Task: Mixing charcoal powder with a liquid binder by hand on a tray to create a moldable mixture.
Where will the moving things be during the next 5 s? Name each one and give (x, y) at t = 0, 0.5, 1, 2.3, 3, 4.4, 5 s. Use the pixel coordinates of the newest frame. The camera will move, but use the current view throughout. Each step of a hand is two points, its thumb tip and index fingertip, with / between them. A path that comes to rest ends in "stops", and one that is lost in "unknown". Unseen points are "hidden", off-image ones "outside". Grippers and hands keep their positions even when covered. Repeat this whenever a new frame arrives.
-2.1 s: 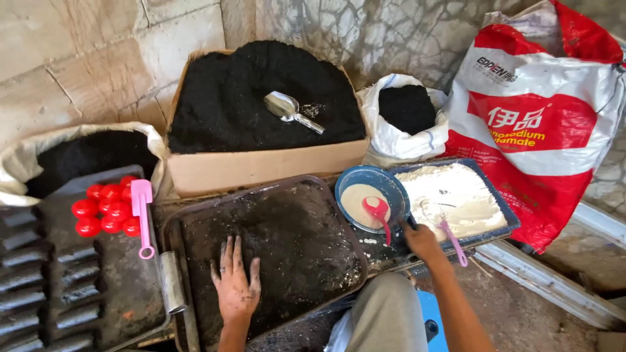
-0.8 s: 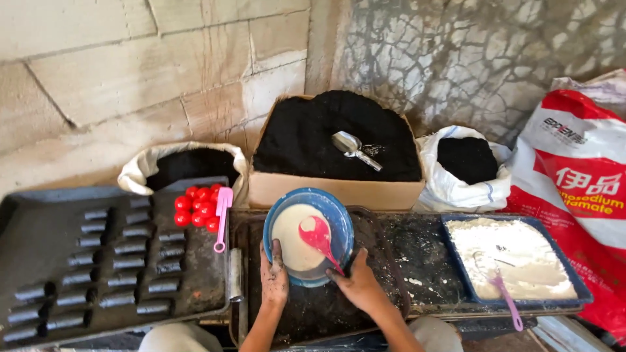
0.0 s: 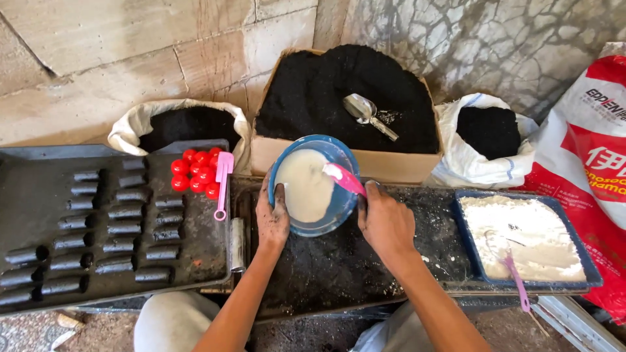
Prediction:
blue plastic bowl with handle: (314, 186) (329, 183) (319, 185) (311, 185) (317, 178) (340, 182) (327, 175)
dark pink plastic spoon: (344, 178) (358, 170) (347, 167) (314, 198) (339, 162) (365, 172) (352, 164)
left hand: (280, 186)/(272, 168) (293, 188)/(286, 165) (282, 185)/(279, 162) (269, 182)/(268, 163) (284, 174)/(290, 154) (301, 191)/(315, 162) (282, 178)/(288, 152)
right hand: (361, 204)/(367, 192) (359, 205)/(364, 187) (352, 186)/(351, 179) (343, 221)/(338, 220) (365, 193)/(355, 174) (385, 205)/(375, 181) (367, 200)/(360, 168)

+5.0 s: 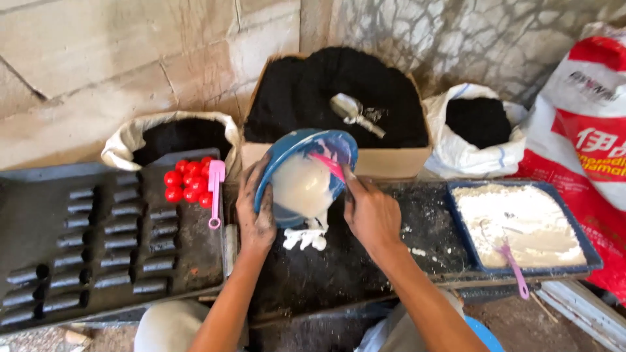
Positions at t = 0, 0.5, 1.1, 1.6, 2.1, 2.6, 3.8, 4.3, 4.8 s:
blue plastic bowl with handle: (306, 177) (302, 174) (312, 178) (321, 181) (326, 187) (326, 182) (333, 178) (329, 170) (315, 180)
dark pink plastic spoon: (330, 164) (309, 172) (307, 182) (316, 193) (316, 200) (316, 205) (328, 205) (326, 228) (336, 211)
left hand: (262, 183)/(266, 157) (264, 185)/(270, 155) (280, 189)/(292, 162) (295, 203)/(305, 168) (303, 212)/(295, 177) (292, 205)/(296, 170) (302, 211)/(313, 173) (298, 214)/(304, 167) (288, 210)/(291, 173)
right hand: (352, 199)/(343, 168) (337, 200)/(324, 173) (341, 202)/(320, 180) (340, 205)/(328, 197) (341, 208)/(340, 211) (354, 211)/(333, 204) (354, 224)/(338, 212) (363, 243)/(341, 227) (372, 228)/(353, 212)

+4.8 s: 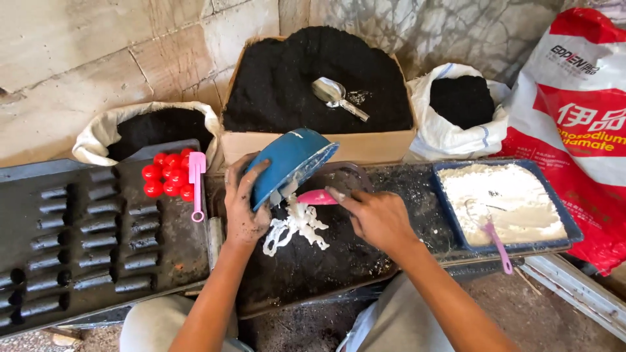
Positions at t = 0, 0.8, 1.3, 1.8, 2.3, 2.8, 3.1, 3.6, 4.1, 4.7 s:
blue plastic bowl with handle: (291, 165) (288, 158) (279, 158) (270, 177) (281, 183) (313, 166) (335, 178) (332, 189) (335, 188) (420, 196)
dark pink plastic spoon: (319, 198) (321, 174) (329, 158) (302, 182) (411, 215) stops
left hand: (262, 199)/(266, 160) (256, 193)/(262, 150) (245, 182)/(243, 146) (238, 185)/(218, 186) (246, 179)/(233, 191) (241, 212)/(234, 192) (263, 247)/(248, 227) (294, 246)/(267, 218) (295, 255)/(269, 224) (296, 246)/(267, 222)
right hand: (354, 212)/(335, 198) (362, 191)/(338, 175) (365, 183)/(342, 156) (322, 186)/(321, 173) (330, 162)/(332, 169) (344, 184)/(343, 183) (351, 206)/(344, 201) (346, 208)/(343, 214) (345, 212)/(344, 214) (438, 219)/(434, 220)

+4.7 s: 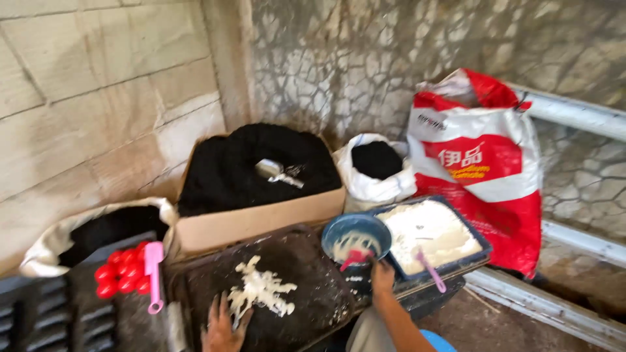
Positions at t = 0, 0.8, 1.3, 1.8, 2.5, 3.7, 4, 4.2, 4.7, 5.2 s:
clump of black charcoal mixture: (264, 295) (264, 295) (253, 287) (251, 291) (244, 283) (254, 287) (258, 292) (256, 291) (262, 292) (257, 297)
left hand: (252, 309)/(224, 293) (243, 285)/(225, 268) (247, 277)/(239, 268) (246, 298)/(240, 278) (242, 280)/(231, 265) (253, 301)/(245, 271) (248, 296)/(244, 275) (250, 301)/(242, 275) (249, 296)/(250, 278) (248, 294)/(248, 274)
right hand: (371, 256)/(370, 258) (274, 312)/(285, 263) (251, 271)/(253, 266) (254, 266)/(259, 273) (239, 274)/(234, 261) (255, 289)/(248, 256) (268, 297)/(264, 269) (264, 294)/(259, 272) (271, 302)/(262, 284) (265, 299)/(270, 304)

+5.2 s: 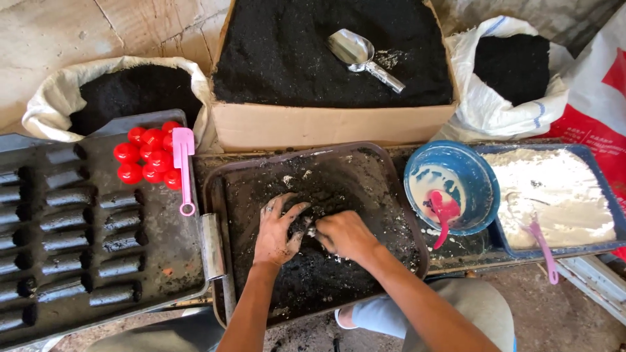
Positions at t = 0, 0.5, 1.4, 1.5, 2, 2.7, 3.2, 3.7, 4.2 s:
clump of black charcoal mixture: (310, 227) (312, 226) (317, 217) (322, 218) (318, 216) (307, 224) (310, 217) (317, 226) (310, 222)
left hand: (303, 227)/(309, 204) (309, 237)/(308, 197) (308, 208)/(297, 213) (311, 214)/(310, 197) (284, 175)/(300, 157) (299, 238)/(309, 207) (300, 232)/(295, 183) (298, 219)/(298, 199) (299, 220)/(296, 199)
right hand: (324, 237)/(330, 246) (323, 245)/(317, 198) (331, 232)/(324, 207) (337, 229)/(332, 201) (328, 239)/(329, 214) (319, 222)/(319, 211) (327, 220)/(329, 216) (347, 241)/(347, 221) (320, 229)/(322, 229)

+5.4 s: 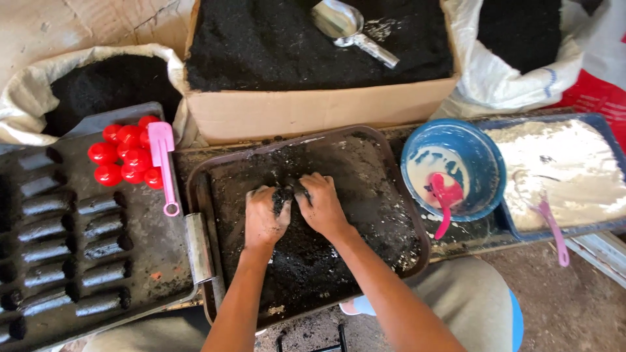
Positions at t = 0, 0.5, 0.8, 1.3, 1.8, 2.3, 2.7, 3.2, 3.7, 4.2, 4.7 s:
clump of black charcoal mixture: (291, 202) (302, 235) (301, 231) (298, 244) (296, 240) (306, 221) (303, 200) (305, 210) (307, 224) (301, 216) (304, 216)
left hand: (291, 203)/(285, 204) (272, 224)/(273, 202) (275, 218)/(274, 202) (260, 273)/(269, 246) (263, 259)/(262, 240) (275, 222)/(259, 196) (306, 205)/(301, 187) (295, 207)/(295, 186) (319, 245)/(293, 187) (291, 224)/(287, 194) (297, 235)/(272, 178)
right hand: (299, 192)/(300, 199) (351, 262)/(336, 238) (332, 247)/(329, 235) (328, 235)/(330, 232) (328, 241)/(327, 232) (338, 211)/(341, 203) (312, 200)/(309, 184) (315, 216)/(318, 213) (331, 251)/(324, 208) (317, 230)/(320, 215) (346, 222)/(344, 180)

